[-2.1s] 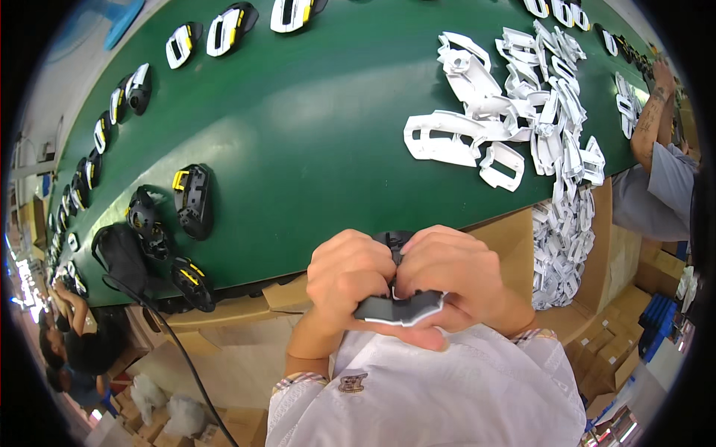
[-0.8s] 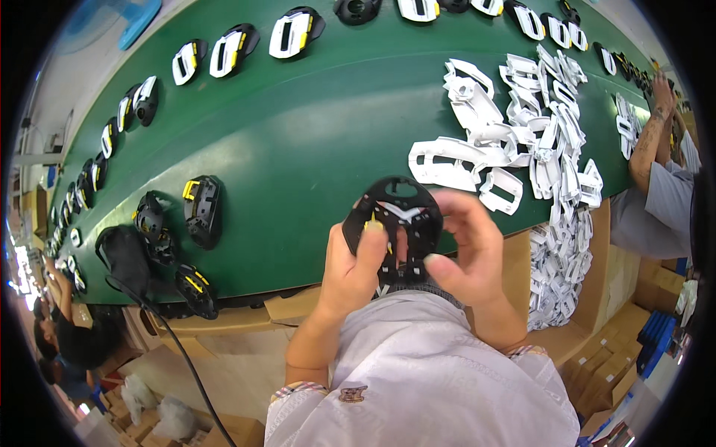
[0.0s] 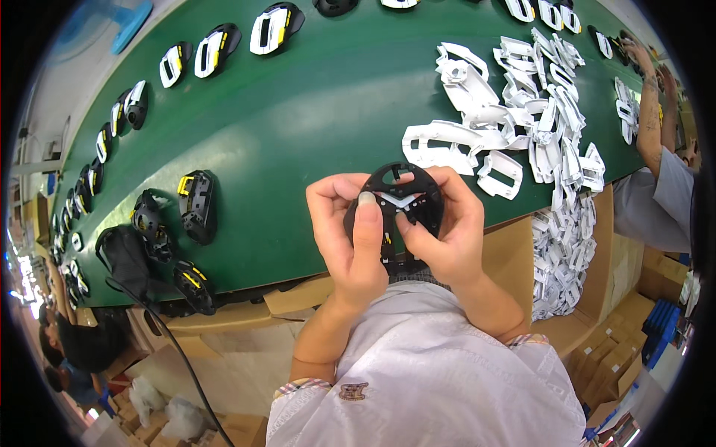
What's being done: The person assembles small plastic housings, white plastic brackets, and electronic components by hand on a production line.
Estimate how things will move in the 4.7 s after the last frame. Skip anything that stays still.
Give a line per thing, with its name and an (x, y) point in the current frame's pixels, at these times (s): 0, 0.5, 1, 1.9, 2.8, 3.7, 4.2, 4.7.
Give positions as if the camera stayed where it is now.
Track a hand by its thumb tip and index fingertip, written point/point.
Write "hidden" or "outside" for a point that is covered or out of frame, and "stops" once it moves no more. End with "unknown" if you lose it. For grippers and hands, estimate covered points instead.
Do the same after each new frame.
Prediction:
black housing with white bracket fitted: (396, 216) (395, 215) (164, 31) (178, 11) stops
white plastic bracket: (436, 146) (436, 146) (436, 146) (419, 133) (333, 100) (344, 114) (345, 117) (347, 121)
left hand: (369, 206)/(361, 189) (382, 200)/(374, 174) (190, 38)/(186, 21) (410, 152)/(405, 127) (327, 91)/(343, 100) (333, 92)/(341, 118) (334, 94)/(344, 123) (332, 100)/(344, 124)
right hand: (406, 222)/(410, 185) (408, 220)/(406, 186) (425, 224)/(425, 163) (427, 205)/(420, 192) (348, 84)/(358, 98) (361, 84)/(362, 113) (358, 88)/(366, 115) (358, 93)/(367, 119)

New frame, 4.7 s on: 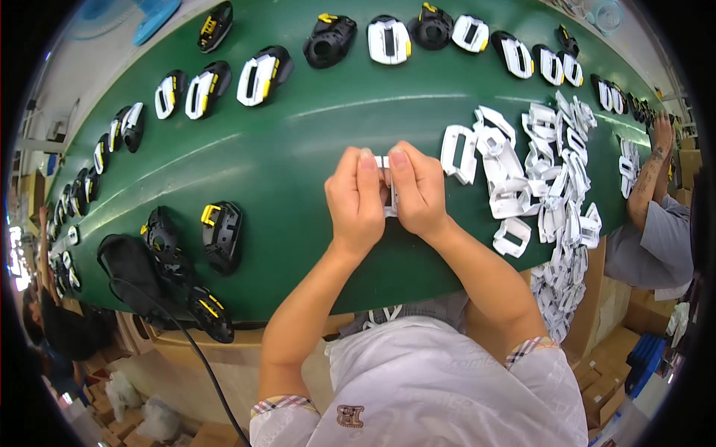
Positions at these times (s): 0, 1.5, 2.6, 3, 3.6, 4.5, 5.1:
white plastic bracket: (386, 186) (389, 185) (392, 185) (392, 184) (392, 184) (398, 162) (424, 118)
black housing with yellow clip: (330, 40) (330, 40) (330, 40) (330, 40) (330, 40) (330, 40) (356, 87)
left hand: (368, 155)/(376, 179) (368, 156)/(376, 171) (369, 157)/(379, 172) (374, 156)/(382, 172) (376, 162)/(380, 174) (349, 76)/(340, 75) (325, 73)/(321, 73)
right hand: (396, 153)/(399, 178) (395, 153)/(396, 179) (397, 156)/(397, 182) (399, 156)/(398, 181) (396, 153)/(398, 181) (396, 144)/(392, 152) (421, 122)/(413, 106)

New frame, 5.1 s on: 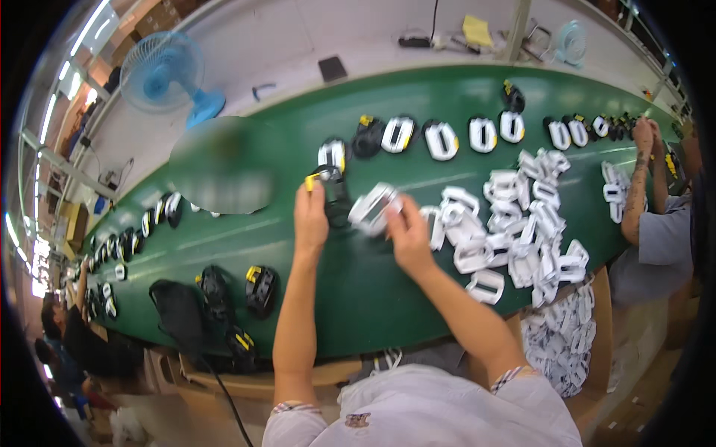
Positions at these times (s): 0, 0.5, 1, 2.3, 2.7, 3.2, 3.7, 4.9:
white plastic bracket: (375, 209) (352, 228) (345, 232) hidden hidden (270, 172) (253, 184) (253, 184)
black housing with yellow clip: (332, 194) (351, 244) (348, 241) (341, 239) (331, 224) (275, 181) (257, 192) (257, 192)
white plastic bracket: (432, 227) (432, 227) (432, 227) (432, 227) (432, 227) (410, 223) (388, 220) (386, 247)
left hand: (322, 181)/(322, 180) (349, 211)/(366, 212) (367, 223)/(365, 214) (339, 217)/(344, 219) (323, 203)/(328, 198) (293, 198)/(285, 182) (391, 235)/(385, 219) (371, 227)/(379, 244)
right hand: (390, 210)/(386, 199) (379, 219)/(373, 198) (377, 223)/(374, 219) (374, 242)/(383, 233) (369, 236)/(376, 215) (419, 241)/(407, 214) (394, 226)/(397, 210) (389, 225)/(387, 239)

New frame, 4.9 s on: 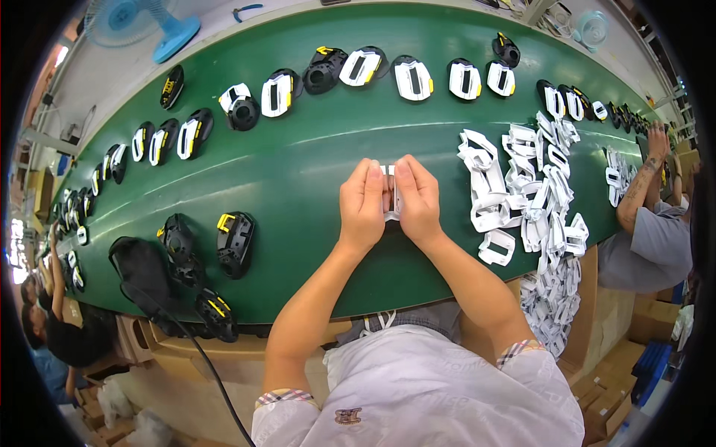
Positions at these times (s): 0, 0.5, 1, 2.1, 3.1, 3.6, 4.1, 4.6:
white plastic bracket: (390, 192) (390, 196) (382, 188) (377, 186) (376, 162) (371, 172) (374, 172) hidden
black housing with yellow clip: (323, 69) (323, 69) (323, 69) (323, 69) (366, 184) (365, 187) (372, 181) (352, 169)
left hand: (376, 166)/(383, 188) (378, 173)/(384, 188) (380, 164)/(383, 183) (325, 69)/(315, 72) (340, 145)/(367, 154) (370, 164)/(366, 161) (370, 170)/(363, 156) (343, 149)/(351, 152)
right hand: (399, 165)/(393, 182) (400, 170)/(397, 193) (388, 184)/(390, 197) (387, 166)/(385, 178) (391, 155)/(389, 138) (383, 164)/(376, 157) (383, 176)/(379, 161) (382, 189)/(377, 156)

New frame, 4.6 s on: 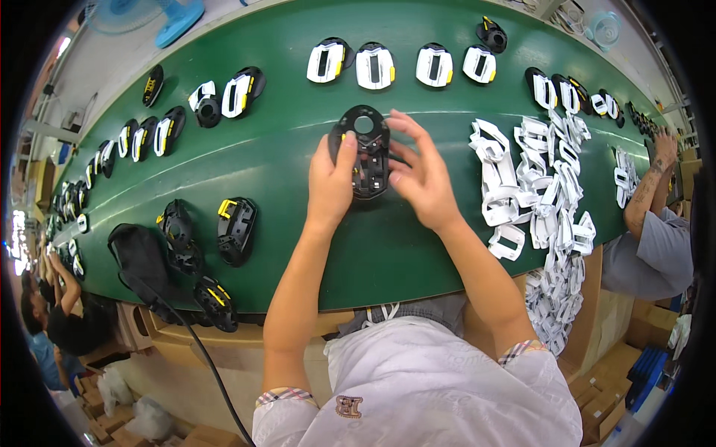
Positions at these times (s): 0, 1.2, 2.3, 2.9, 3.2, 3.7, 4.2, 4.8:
black housing with yellow clip: (364, 153) (294, 94) (262, 97) stops
white plastic bracket: hidden hidden (409, 111) (393, 178) (400, 175) (393, 185) stops
left hand: (353, 132)/(361, 136) (275, 80)/(266, 69) (396, 111)/(388, 109) (382, 152)/(386, 163) (386, 157)/(388, 171) (383, 155)/(388, 174) stops
right hand: (394, 176)/(389, 141) (375, 167)/(374, 141) (377, 162)/(378, 140) (395, 161)/(391, 167) (399, 160)/(402, 164) (400, 165)/(396, 177) stops

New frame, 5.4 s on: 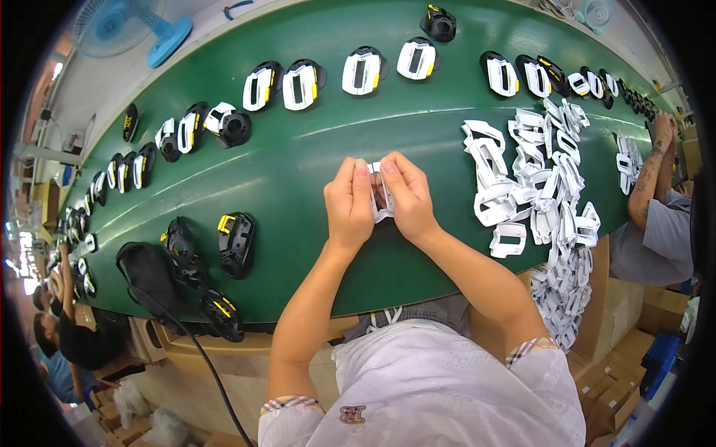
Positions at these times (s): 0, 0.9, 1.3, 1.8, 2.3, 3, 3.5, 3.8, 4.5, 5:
white plastic bracket: (379, 191) (365, 176) (360, 170) (423, 144) (410, 145) (416, 145) (407, 141) (398, 139) (386, 169) (384, 166)
black housing with yellow clip: (439, 23) (446, 25) (418, 69) (402, 145) (392, 132) (390, 106) (350, 151) (360, 171) (372, 197) (369, 194)
left hand: (363, 166)/(368, 179) (443, 43)/(438, 18) (401, 56)/(405, 51) (373, 158)/(358, 118) (370, 155)/(380, 152) (396, 123)/(387, 106) (357, 139)/(356, 132) (359, 147)/(363, 137) (385, 156)/(378, 158) (372, 147)/(368, 153)
right hand: (387, 163)/(383, 181) (353, 178)/(356, 165) (363, 162)/(368, 155) (425, 129)/(411, 128) (415, 139)/(414, 135) (430, 125)/(421, 132) (426, 127)/(416, 117) (420, 134)/(413, 114) (396, 163)/(392, 154) (386, 164)/(382, 149)

